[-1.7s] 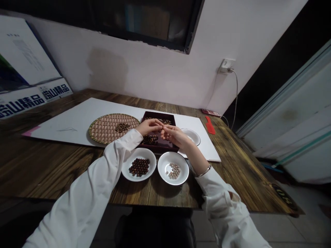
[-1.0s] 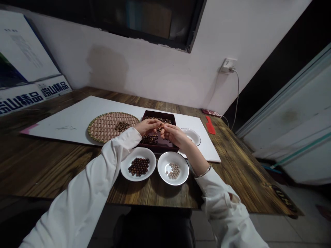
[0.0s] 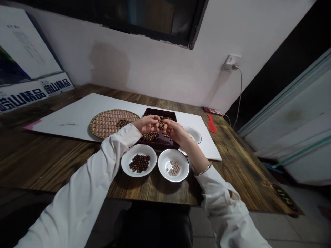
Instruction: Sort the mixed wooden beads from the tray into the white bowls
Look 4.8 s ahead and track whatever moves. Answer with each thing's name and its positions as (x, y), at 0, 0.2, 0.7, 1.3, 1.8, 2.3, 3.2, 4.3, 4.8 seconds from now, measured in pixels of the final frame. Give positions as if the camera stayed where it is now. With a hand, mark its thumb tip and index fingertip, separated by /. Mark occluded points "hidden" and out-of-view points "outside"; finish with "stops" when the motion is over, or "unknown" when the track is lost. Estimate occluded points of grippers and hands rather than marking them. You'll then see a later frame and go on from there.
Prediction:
small dark brown wooden bead: (158, 124) (156, 124) (157, 130) (158, 131) (159, 132) (159, 134) hidden (124, 160) (124, 160)
left hand: (159, 122)/(159, 121) (158, 124)/(156, 123) (155, 130)/(155, 132) (157, 133)/(156, 133) (159, 135)/(158, 134) (157, 137)/(155, 137) (156, 140)/(158, 139) (153, 143)/(156, 141) (154, 143)/(157, 140)

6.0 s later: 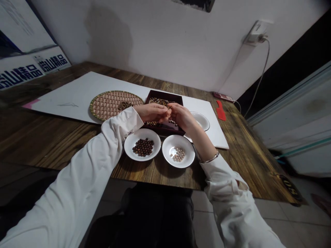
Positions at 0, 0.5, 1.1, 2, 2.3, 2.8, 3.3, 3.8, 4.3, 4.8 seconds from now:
left hand: (170, 110)/(167, 116) (159, 104)/(160, 104) (159, 118)/(160, 117) (159, 119)/(159, 118) (159, 119)/(160, 117) (159, 117)/(161, 115) (158, 114)/(161, 116) (158, 119)/(159, 120) (161, 115)/(165, 116) (170, 115)/(169, 112)
right hand: (170, 105)/(168, 106) (163, 113)/(161, 114) (160, 117)/(158, 121) stops

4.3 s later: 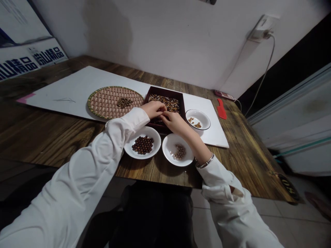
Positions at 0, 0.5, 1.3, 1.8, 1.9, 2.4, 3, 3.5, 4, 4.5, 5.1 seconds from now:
left hand: (161, 113)/(165, 113) (170, 112)/(169, 109) (171, 110)/(171, 108) (171, 113)/(170, 111) (170, 113)/(169, 110) (161, 113)/(166, 114) (160, 114)/(160, 118) (157, 108)/(164, 109) (155, 99)/(160, 97) (154, 95)/(161, 91) (145, 99)/(150, 88)

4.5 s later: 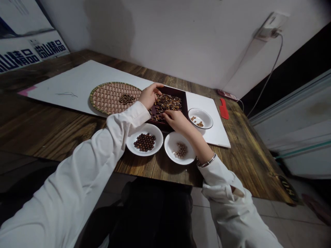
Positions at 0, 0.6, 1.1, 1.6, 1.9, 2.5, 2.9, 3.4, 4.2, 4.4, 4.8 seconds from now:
left hand: (157, 92)/(164, 88) (147, 96)/(153, 85) (148, 99)/(152, 97) (150, 101)/(153, 102) (150, 100)/(153, 101) (152, 101)/(154, 101) (151, 102)/(154, 101) (152, 101)/(154, 100) (155, 104)/(155, 101) (157, 106)/(158, 101) (157, 109)/(158, 107)

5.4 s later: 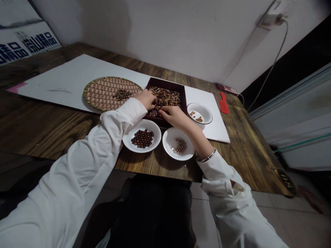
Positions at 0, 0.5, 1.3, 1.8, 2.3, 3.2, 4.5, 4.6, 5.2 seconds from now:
small bunch of brown wooden beads: hidden hidden hidden (161, 99) (164, 99) (162, 100) (160, 106) (160, 106) (162, 105)
left hand: (153, 106)/(156, 104) (152, 106)/(154, 105) (156, 104)/(157, 104) (162, 99)/(164, 99) (162, 100)/(165, 99) (163, 104)/(166, 104) (158, 110)/(162, 108) (158, 110)/(162, 108) (157, 109)/(159, 110)
right hand: (160, 111)/(159, 118) (159, 110)/(159, 117) (160, 110)/(159, 116) (160, 110)/(159, 115) (163, 110)/(160, 103) (162, 108)/(158, 107) (162, 108)/(159, 113) (162, 108)/(159, 113) (166, 109)/(161, 108)

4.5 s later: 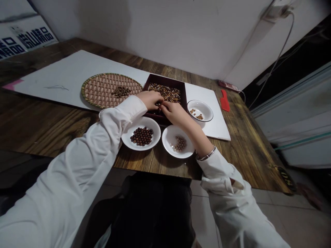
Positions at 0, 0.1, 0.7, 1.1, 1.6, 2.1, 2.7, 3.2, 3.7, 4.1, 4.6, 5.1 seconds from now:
small bunch of brown wooden beads: (159, 103) (159, 103) (162, 103) (165, 101) (167, 99) (167, 99) stops
left hand: (158, 107)/(162, 105) (158, 107)/(162, 105) (156, 106)/(159, 107) (159, 105)/(162, 105) (162, 102)/(168, 97) (167, 102)/(168, 98) (167, 100)/(167, 93) (165, 96)/(166, 93) (165, 96)/(166, 97) (166, 98)/(167, 98) (168, 100)/(168, 99) (170, 101)/(172, 96)
right hand: (161, 106)/(159, 111) (161, 106)/(159, 111) (165, 107)/(161, 105) (167, 107)/(164, 101) (167, 109)/(161, 96) (166, 101)/(163, 99) (167, 97)/(169, 96) (167, 100)/(167, 101) (169, 101)/(164, 100) (167, 101)/(166, 100) (171, 91)/(170, 96) (168, 94)/(168, 98)

